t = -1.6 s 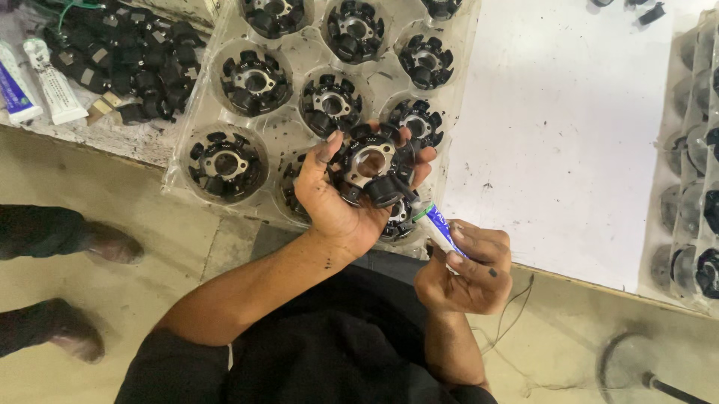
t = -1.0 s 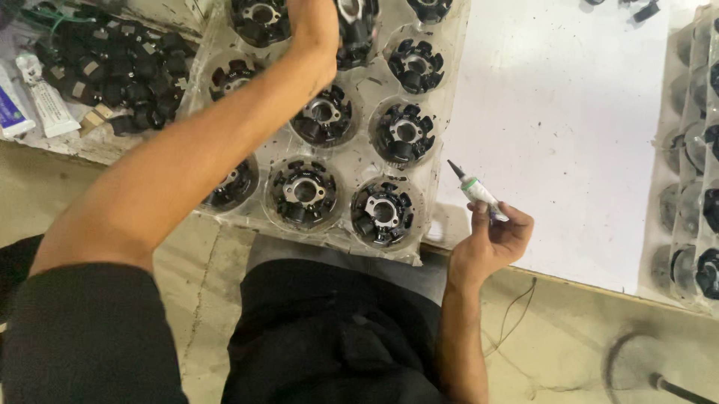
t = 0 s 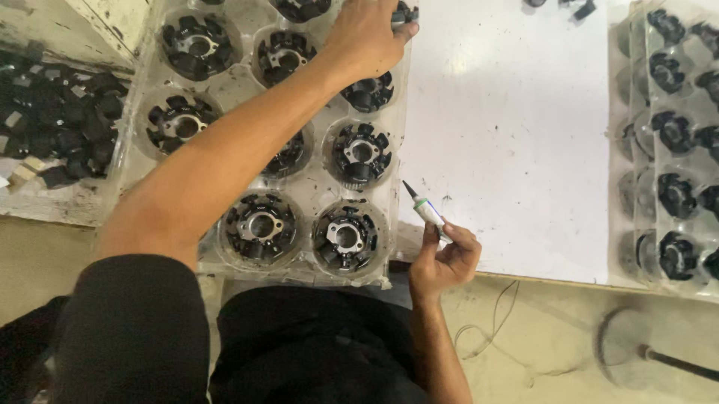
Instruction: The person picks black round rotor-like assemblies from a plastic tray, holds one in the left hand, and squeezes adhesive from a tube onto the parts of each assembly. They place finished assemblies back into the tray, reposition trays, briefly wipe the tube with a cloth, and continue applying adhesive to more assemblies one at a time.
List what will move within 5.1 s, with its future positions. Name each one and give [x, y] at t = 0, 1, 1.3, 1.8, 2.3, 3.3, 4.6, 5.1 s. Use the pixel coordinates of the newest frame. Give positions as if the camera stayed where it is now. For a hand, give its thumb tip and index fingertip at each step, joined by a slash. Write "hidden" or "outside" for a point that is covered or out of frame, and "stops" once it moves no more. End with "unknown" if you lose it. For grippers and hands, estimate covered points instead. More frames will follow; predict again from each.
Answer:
blue and white adhesive tube: [431, 215] [399, 304] [371, 349] [391, 358] [374, 371] [391, 353] [426, 250] [427, 251]
black round rotor assembly: [399, 16] [323, 240] [318, 298] [337, 302] [320, 308] [324, 283] [359, 62] [359, 62]
left hand: [425, 24]/outside [296, 237]/[326, 199] [290, 307]/[321, 268] [327, 319]/[351, 283] [302, 325]/[330, 294] [285, 270]/[326, 248] unknown
right hand: [432, 226]/[450, 230] [402, 312]/[431, 321] [372, 352]/[396, 378] [400, 369]/[403, 387] [384, 384]/[384, 398] [400, 353]/[407, 379] [428, 260]/[442, 270] [429, 262]/[443, 271]

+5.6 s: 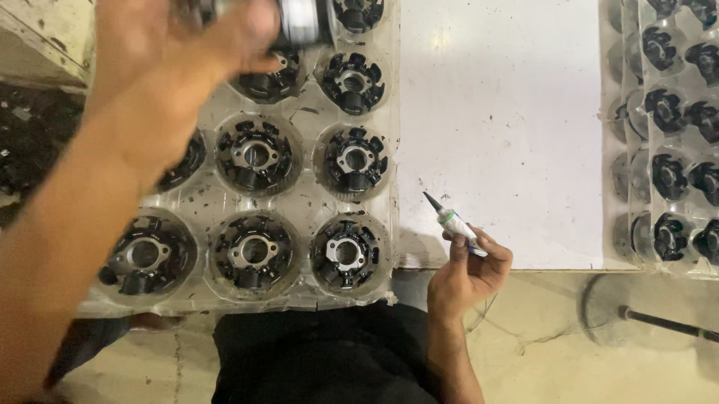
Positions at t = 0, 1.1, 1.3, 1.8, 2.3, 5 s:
blue and white adhesive tube: [458, 229] [384, 326] [387, 328] [389, 328] [394, 313] [422, 224]
black round rotor assembly: hidden [309, 278] [313, 280] [302, 275] [311, 260] hidden
right hand: [459, 238]/[479, 243] [397, 337]/[405, 354] [399, 336]/[407, 350] [400, 337]/[412, 355] [404, 317]/[416, 339] [423, 234]/[437, 243]

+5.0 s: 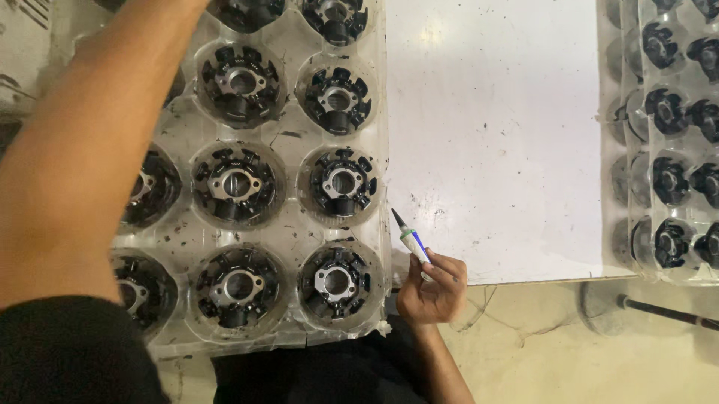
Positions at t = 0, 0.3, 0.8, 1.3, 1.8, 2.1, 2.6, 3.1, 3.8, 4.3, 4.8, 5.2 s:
blue and white adhesive tube: [415, 245] [419, 249] [418, 334] [385, 390] [381, 389] [384, 391] [399, 388] [392, 384] [440, 253] [421, 251] [435, 256] [440, 225]
black round rotor assembly: hidden [278, 114] [248, 341] [285, 368] [291, 362] [292, 361] [285, 344] [292, 332] [236, 141] hidden hidden hidden
right hand: [416, 254]/[430, 266] [422, 259]/[439, 270] [420, 346]/[453, 355] [392, 396]/outside [390, 402]/outside [390, 402]/outside [396, 390]/outside [395, 381]/outside [442, 261]/[462, 273] [421, 259]/[434, 273] [439, 259]/[455, 250] [451, 230]/[459, 217]

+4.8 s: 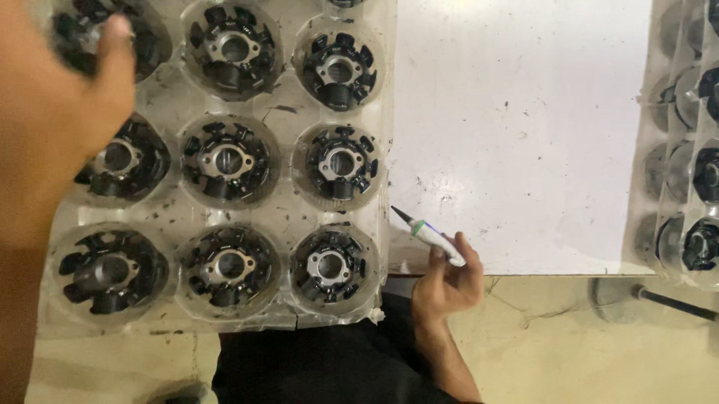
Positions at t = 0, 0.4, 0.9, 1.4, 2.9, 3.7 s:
blue and white adhesive tube: [436, 240] [443, 208] [435, 229] [441, 226] [360, 368] [368, 373]
black round rotor assembly: hidden hidden hidden hidden [302, 269] [300, 251]
left hand: [117, 53]/[89, 15] [121, 113]/[83, 62] unknown
right hand: [440, 244]/[458, 235] [455, 215]/[464, 201] [441, 238]/[460, 238] [445, 237]/[466, 244] [362, 379]/outside [374, 388]/outside

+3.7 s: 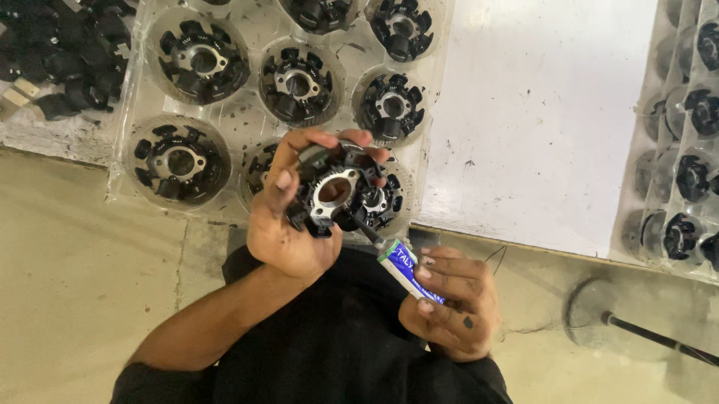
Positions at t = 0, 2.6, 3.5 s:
blue and white adhesive tube: [408, 270] outside outside
black round rotor assembly: [334, 191] outside outside
right hand: [410, 287]/[426, 302] outside outside

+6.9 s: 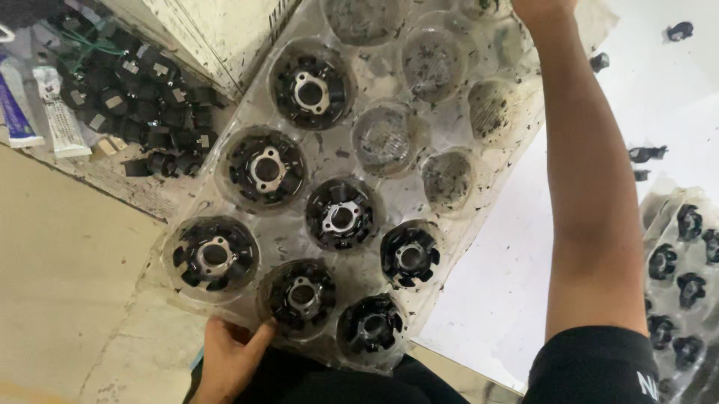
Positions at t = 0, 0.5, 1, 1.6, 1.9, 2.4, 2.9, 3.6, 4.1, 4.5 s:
blue and white adhesive tube: hidden hidden hidden [413, 374] [405, 372] [399, 365] [373, 367] [368, 367] [422, 381] [429, 345]
clear plastic tray of rotors: [376, 157] [341, 164] [293, 211] [298, 237] [294, 246] [286, 244] [286, 237] [294, 235] [325, 221] [325, 221]
black round rotor assembly: [213, 255] [203, 244] [212, 249] [212, 249] [212, 249] [212, 249] [212, 249] [212, 249] [220, 232] [214, 358]
left hand: [270, 325]/[258, 308] [246, 332]/[228, 324] [336, 344]/[328, 328] [338, 338]/[322, 324] [333, 345]/[320, 333] [336, 334]/[334, 343] [338, 340]/[346, 349] [320, 350]/[332, 350] [215, 248]/[200, 227] [209, 378]/[216, 328]

